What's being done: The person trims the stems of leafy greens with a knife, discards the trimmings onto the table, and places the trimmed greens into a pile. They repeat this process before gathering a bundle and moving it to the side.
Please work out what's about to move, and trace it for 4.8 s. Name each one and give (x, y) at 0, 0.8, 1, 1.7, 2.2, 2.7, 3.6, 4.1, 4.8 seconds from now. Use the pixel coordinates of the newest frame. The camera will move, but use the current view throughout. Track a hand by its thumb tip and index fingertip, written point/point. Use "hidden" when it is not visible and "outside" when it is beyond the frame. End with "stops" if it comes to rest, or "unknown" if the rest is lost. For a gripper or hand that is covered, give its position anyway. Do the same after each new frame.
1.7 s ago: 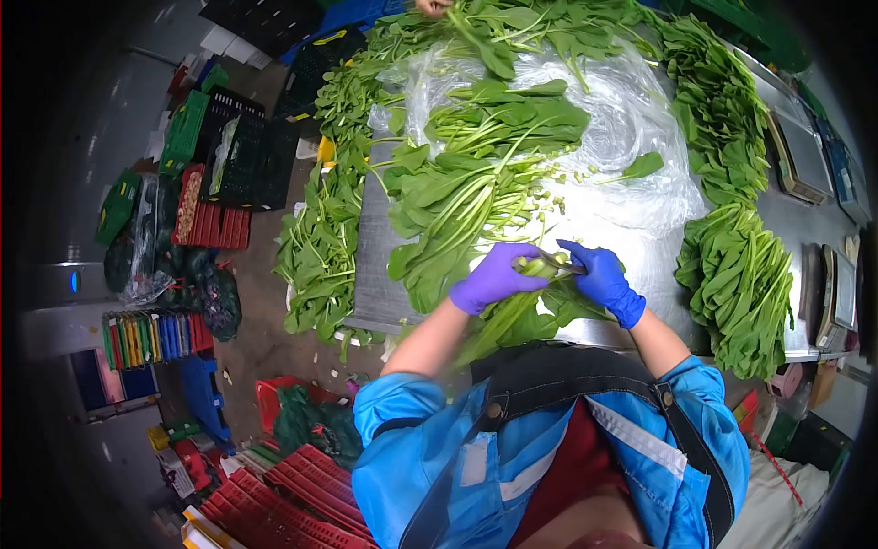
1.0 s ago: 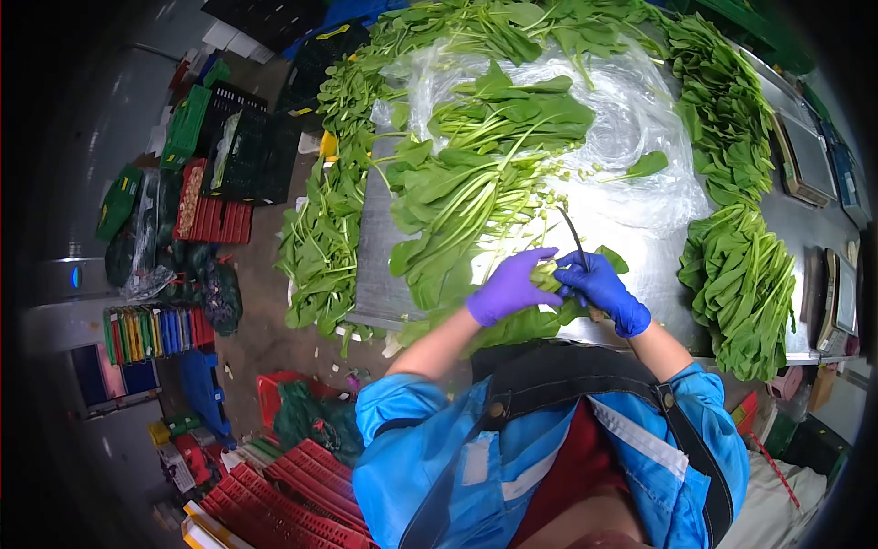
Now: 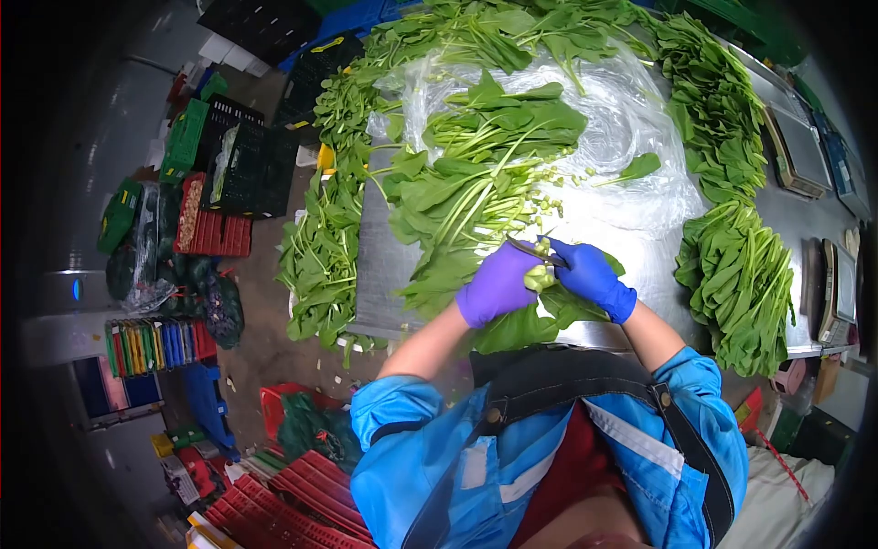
curved knife: (540, 255) (560, 248) (595, 228) (662, 222) (771, 292) (671, 217) (584, 254) (612, 228) (575, 263)
bunch of leafy greens: (502, 294) (496, 298) (472, 283) (630, 251) (749, 286) (749, 278) stops
bunch of leafy greens: hidden hidden hidden hidden (466, 193) (431, 210) (486, 293) (459, 212) (469, 268)
left hand: (537, 286)/(538, 265) (527, 276)/(529, 254) (493, 238)/(487, 210) (606, 177)/(604, 167) (508, 209)/(509, 206) (491, 191)/(476, 172) (531, 257)/(530, 247) (511, 169)/(495, 157) (516, 250)/(514, 236)
right hand: (557, 267)/(542, 240) (541, 274)/(538, 271) (568, 244)/(564, 247) (626, 257)/(626, 226) (762, 285)/(778, 287) (664, 225)/(668, 203) (574, 266)/(570, 253) (608, 249)/(607, 236) (575, 269)/(567, 261)

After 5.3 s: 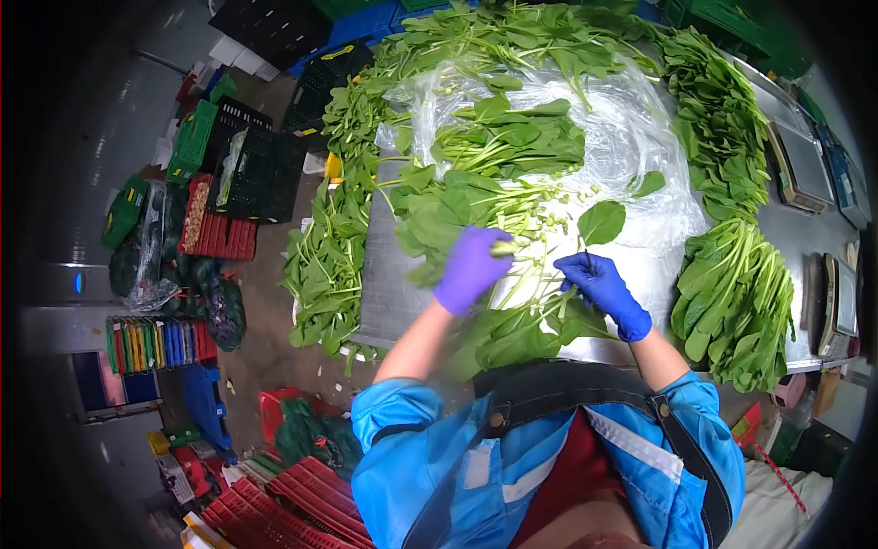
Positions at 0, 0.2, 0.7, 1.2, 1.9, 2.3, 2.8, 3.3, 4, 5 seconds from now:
curved knife: (589, 262) (604, 261) (612, 279) (565, 261) (586, 267) (571, 277) (613, 252) (576, 245) (587, 260) (554, 266)
bunch of leafy greens: (464, 279) (455, 250) (473, 240) (494, 288) (512, 308) (514, 318) (473, 248) (479, 259) (455, 277) (506, 307)
left hand: (514, 262)/(509, 244) (490, 217)/(486, 203) (526, 224)/(523, 201) (538, 271)/(534, 240) (548, 285)/(540, 263) (551, 307)/(547, 281) (521, 211)/(520, 203) (521, 227)/(520, 211) (477, 223)/(473, 211) (527, 285)/(523, 267)
right hand: (564, 270)/(557, 264) (584, 266)/(576, 265) (592, 270)/(585, 267) (566, 275)/(560, 259) (589, 282)/(580, 259) (558, 293)/(566, 293) (600, 263)/(617, 232) (578, 261)/(573, 236) (569, 261)/(563, 244) (543, 281)/(542, 279)

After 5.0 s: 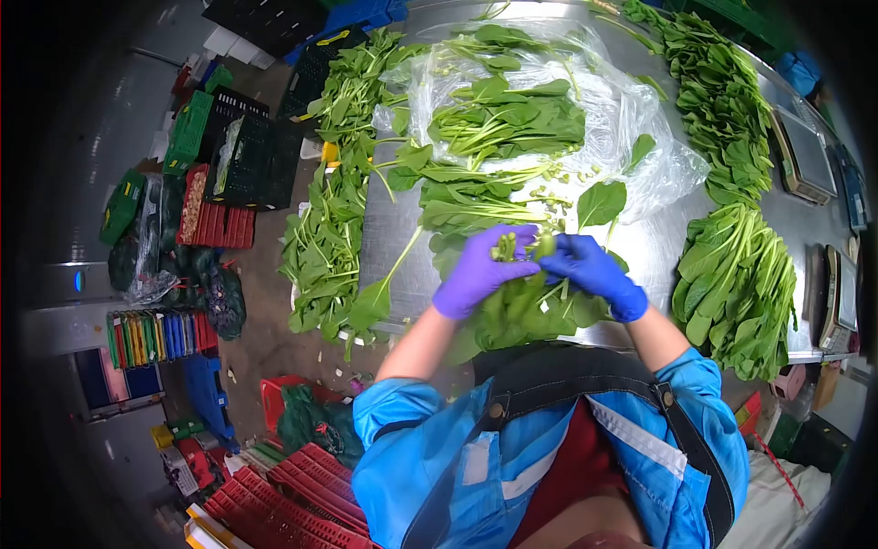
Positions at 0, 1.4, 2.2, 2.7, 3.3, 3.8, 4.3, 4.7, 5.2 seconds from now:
curved knife: (554, 244) (567, 227) (557, 216) (568, 211) (557, 243) (585, 226) (538, 214) (582, 201) (546, 246)
bunch of leafy greens: (505, 285) (504, 279) (436, 285) (469, 291) (495, 291) (471, 284) (444, 282) (469, 285) (508, 292)
left hand: (526, 264)/(522, 245) (535, 270)/(531, 243) (422, 231)/(387, 175) (479, 279)/(487, 260) (525, 293)/(527, 264) (496, 265)/(489, 227) (463, 252)/(451, 215) (495, 264)/(494, 233) (530, 290)/(533, 261)
right hand: (543, 260)/(542, 258) (565, 242)/(555, 217) (558, 232)/(558, 220) (547, 232)/(550, 240) (565, 252)/(551, 223) (556, 238)/(556, 240) (549, 232)/(549, 223) (553, 221)/(553, 226) (563, 255)/(546, 229)

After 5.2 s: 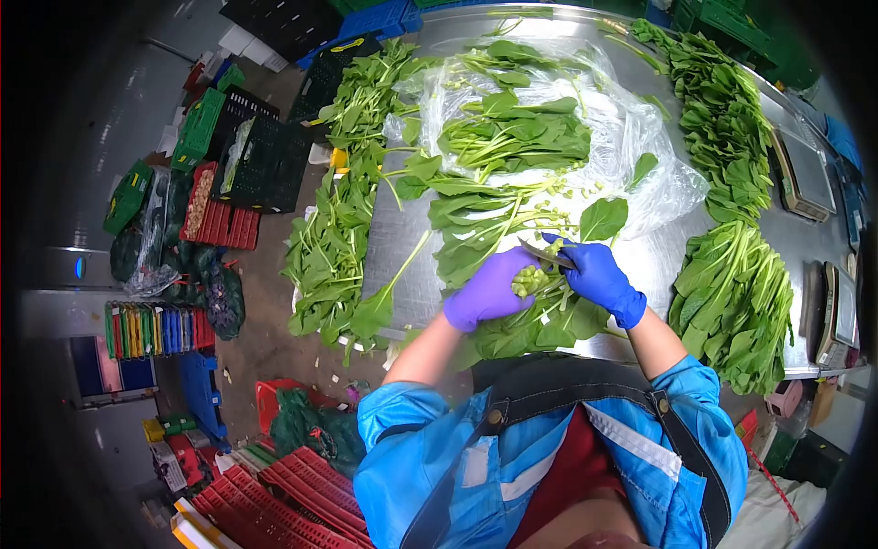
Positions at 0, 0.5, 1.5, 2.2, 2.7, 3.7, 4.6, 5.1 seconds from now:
curved knife: (549, 257) (579, 261) (562, 186) (550, 239) (592, 216) (597, 227) (624, 189) (718, 247)
bunch of leafy greens: (510, 299) (479, 289) (427, 286) (516, 294) (496, 293) (456, 259) (462, 236) (616, 250)
left hand: (532, 298)/(536, 271) (500, 285)/(499, 258) (432, 265)/(427, 225) (536, 292)/(545, 260) (521, 294)/(527, 260) (390, 215)/(389, 185) (411, 199)/(406, 163) (627, 196)/(616, 169)
right hand: (565, 266)/(549, 241) (559, 264)/(560, 263) (562, 209)/(558, 198) (569, 247)/(548, 226) (559, 235)/(550, 224) (578, 246)/(566, 245) (606, 210)/(618, 178) (609, 280)/(628, 223)

